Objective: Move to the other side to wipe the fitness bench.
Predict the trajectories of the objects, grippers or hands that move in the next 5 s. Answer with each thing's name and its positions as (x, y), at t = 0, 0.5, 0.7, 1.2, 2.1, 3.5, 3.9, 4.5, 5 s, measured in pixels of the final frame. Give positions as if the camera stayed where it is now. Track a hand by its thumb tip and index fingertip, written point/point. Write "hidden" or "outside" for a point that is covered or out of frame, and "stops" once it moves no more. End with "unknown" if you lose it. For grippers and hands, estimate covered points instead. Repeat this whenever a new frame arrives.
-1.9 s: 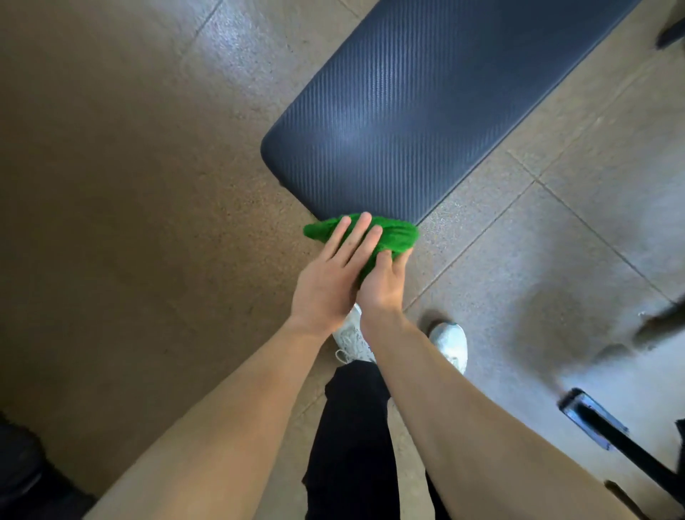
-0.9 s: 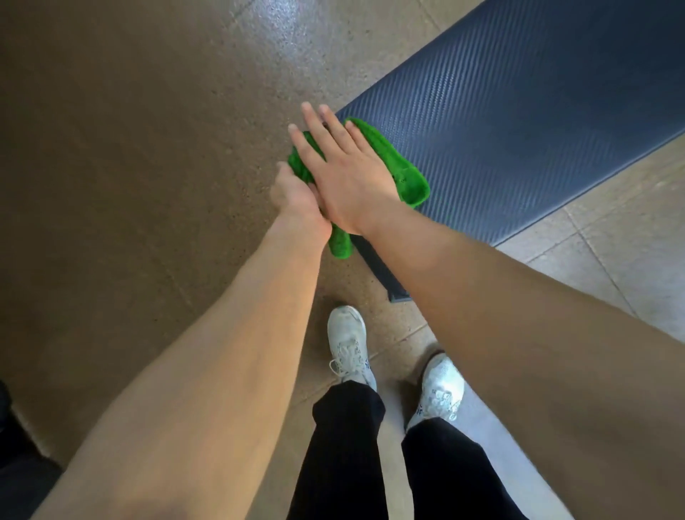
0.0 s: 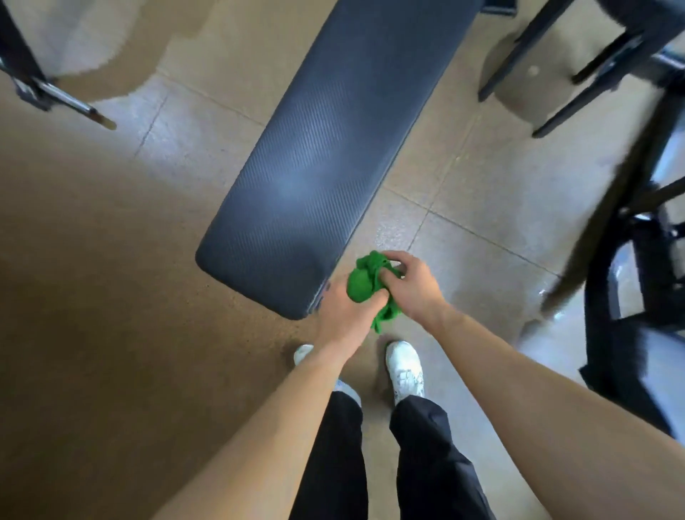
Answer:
green towel: (375, 285) (680, 295) outside outside outside outside outside outside outside
left hand: (386, 292)/(376, 290) outside/(653, 232) outside outside outside outside outside outside outside
right hand: (382, 273)/(375, 259) outside/(682, 291) outside outside outside outside outside outside outside

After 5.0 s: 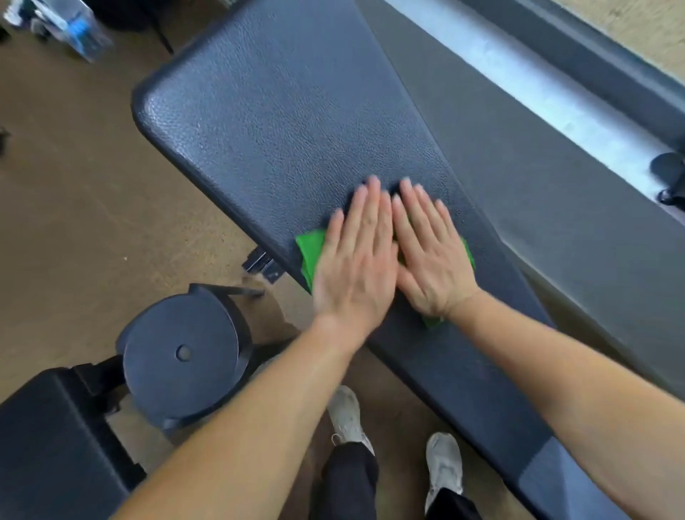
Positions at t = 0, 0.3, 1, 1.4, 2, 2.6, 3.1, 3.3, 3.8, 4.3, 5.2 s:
green towel: (387, 263) (426, 234) (462, 311) (390, 234) (433, 271) (470, 329) (469, 384) (508, 351) (502, 390) (521, 412) (495, 417)
left hand: (390, 240)/(379, 189) (430, 215)/(416, 167) (402, 291)/(408, 263) (381, 243)/(378, 191) (427, 289)/(433, 240) (466, 344)/(473, 299) (456, 400)/(474, 361) (500, 361)/(523, 328) (495, 400)/(518, 375) (520, 426)/(529, 406) (479, 431)/(500, 414)
right hand: (392, 247)/(396, 197) (438, 224)/(456, 182) (464, 257)/(455, 267) (406, 266)/(406, 215) (441, 285)/(446, 240) (477, 334)/(485, 294) (465, 404)/(483, 371) (502, 365)/(527, 335) (495, 411)/(530, 390) (516, 431)/(549, 421) (482, 441)/(515, 417)

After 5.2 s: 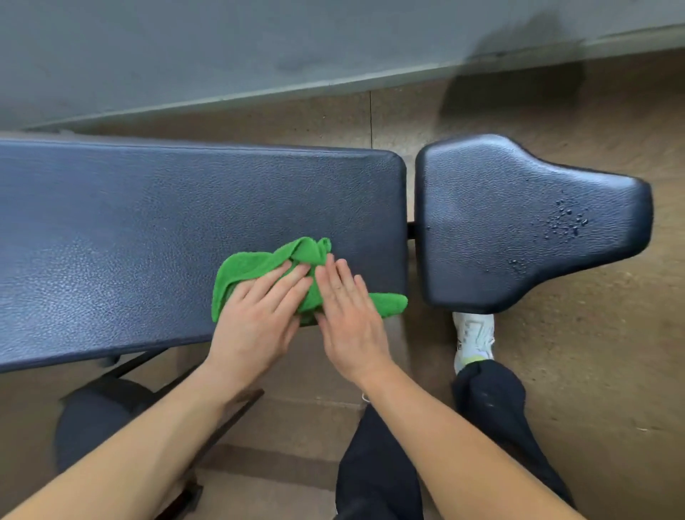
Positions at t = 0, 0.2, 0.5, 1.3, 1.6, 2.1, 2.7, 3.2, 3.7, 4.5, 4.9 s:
green towel: (305, 283) (361, 254) (484, 223) (488, 251) (546, 230) (504, 183) (527, 238) (464, 177) (518, 229) (481, 287) (196, 349)
left hand: (294, 311)/(307, 276) (339, 264)/(343, 239) (447, 235)/(450, 204) (497, 285)/(477, 241) (550, 274)/(543, 220) (484, 224)/(480, 184) (460, 230)/(460, 221) (487, 181)/(463, 147) (509, 253)/(502, 212) (474, 276)/(466, 266) (154, 346)/(148, 314)
right hand: (321, 311)/(323, 265) (369, 270)/(378, 223) (487, 260)/(480, 210) (517, 269)/(491, 242) (564, 265)/(556, 219) (517, 209)/(495, 177) (551, 193)/(543, 181) (490, 167)/(477, 136) (536, 236)/(520, 195) (490, 275)/(467, 266) (171, 307)/(201, 329)

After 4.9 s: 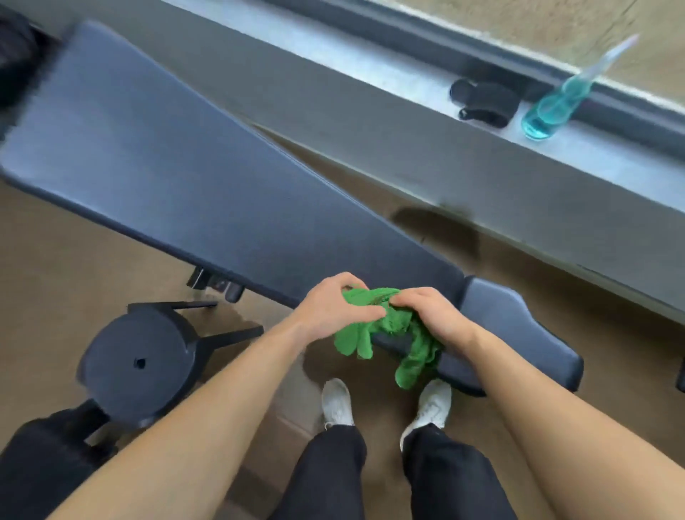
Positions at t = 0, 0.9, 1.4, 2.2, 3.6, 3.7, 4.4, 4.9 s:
green towel: (390, 324) outside (31, 48) (143, 44) (250, 132) (230, 123) (294, 164) (331, 191)
left hand: (384, 313)/(368, 296) outside (32, 64)/(29, 50) (134, 37)/(139, 63) (234, 102)/(226, 106) (220, 94)/(213, 96) (288, 143)/(273, 152) (327, 170)/(312, 178)
right hand: (387, 299)/(385, 315) outside (51, 30)/(67, 35) (178, 83)/(176, 84) (257, 122)/(259, 130) (237, 108)/(239, 116) (304, 161)/(301, 162) (338, 186)/(335, 188)

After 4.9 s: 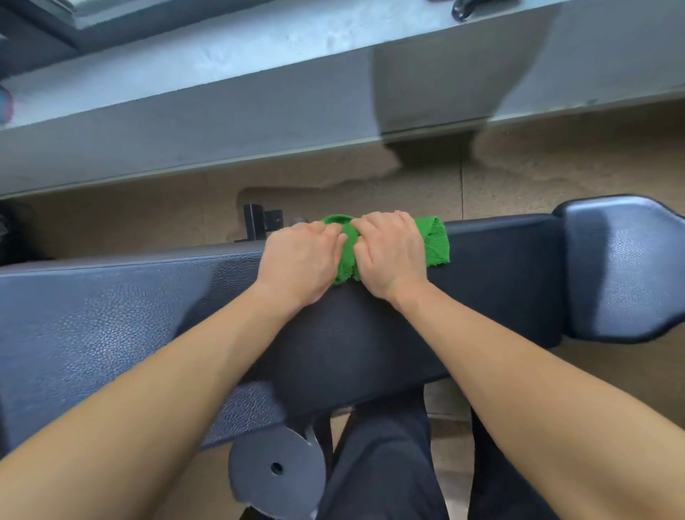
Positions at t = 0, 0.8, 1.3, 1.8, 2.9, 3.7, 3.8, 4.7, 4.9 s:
green towel: (359, 247) (458, 235) (538, 224) (546, 253) (530, 331) (531, 321) (527, 319) (424, 336) (449, 336)
left hand: (340, 232)/(327, 244) (449, 224)/(432, 236) (543, 207)/(523, 212) (573, 239)/(553, 237) (551, 355)/(543, 338) (524, 353)/(524, 338) (519, 348)/(520, 333) (395, 372)/(387, 345) (416, 365)/(412, 339)
right hand: (363, 237)/(357, 231) (467, 227)/(454, 221) (548, 214)/(534, 211) (566, 262)/(550, 260) (550, 347)/(541, 336) (545, 340)/(521, 323) (539, 342)/(518, 324) (418, 371)/(396, 342) (446, 370)/(427, 341)

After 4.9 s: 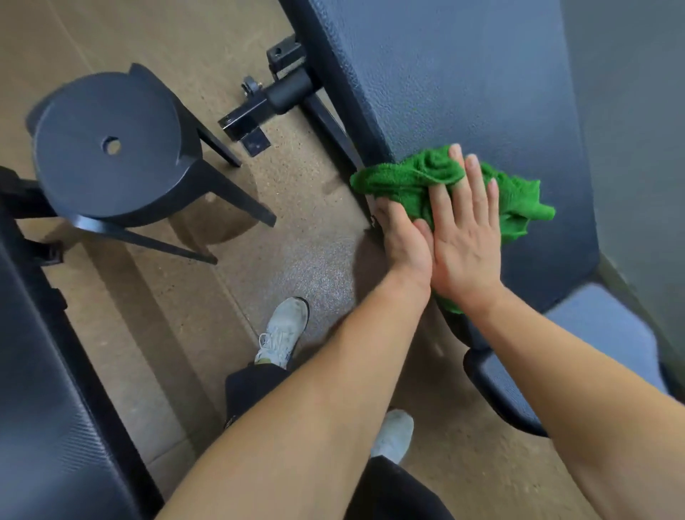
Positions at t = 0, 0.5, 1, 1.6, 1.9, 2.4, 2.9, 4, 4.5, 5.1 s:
green towel: (449, 204) (427, 134) (395, 38) outside outside outside outside (435, 105) (641, 371) (607, 341)
left hand: (385, 197)/(395, 193) (363, 130)/(356, 142) (318, 14)/(302, 50) outside outside outside outside (446, 101)/(456, 81) (614, 348)/(623, 316) (600, 351)/(605, 318)
right hand: (416, 215)/(436, 175) (386, 138)/(406, 93) (346, 29)/outside outside outside outside outside (455, 122)/(444, 129) (659, 393)/(667, 396) (608, 375)/(633, 353)

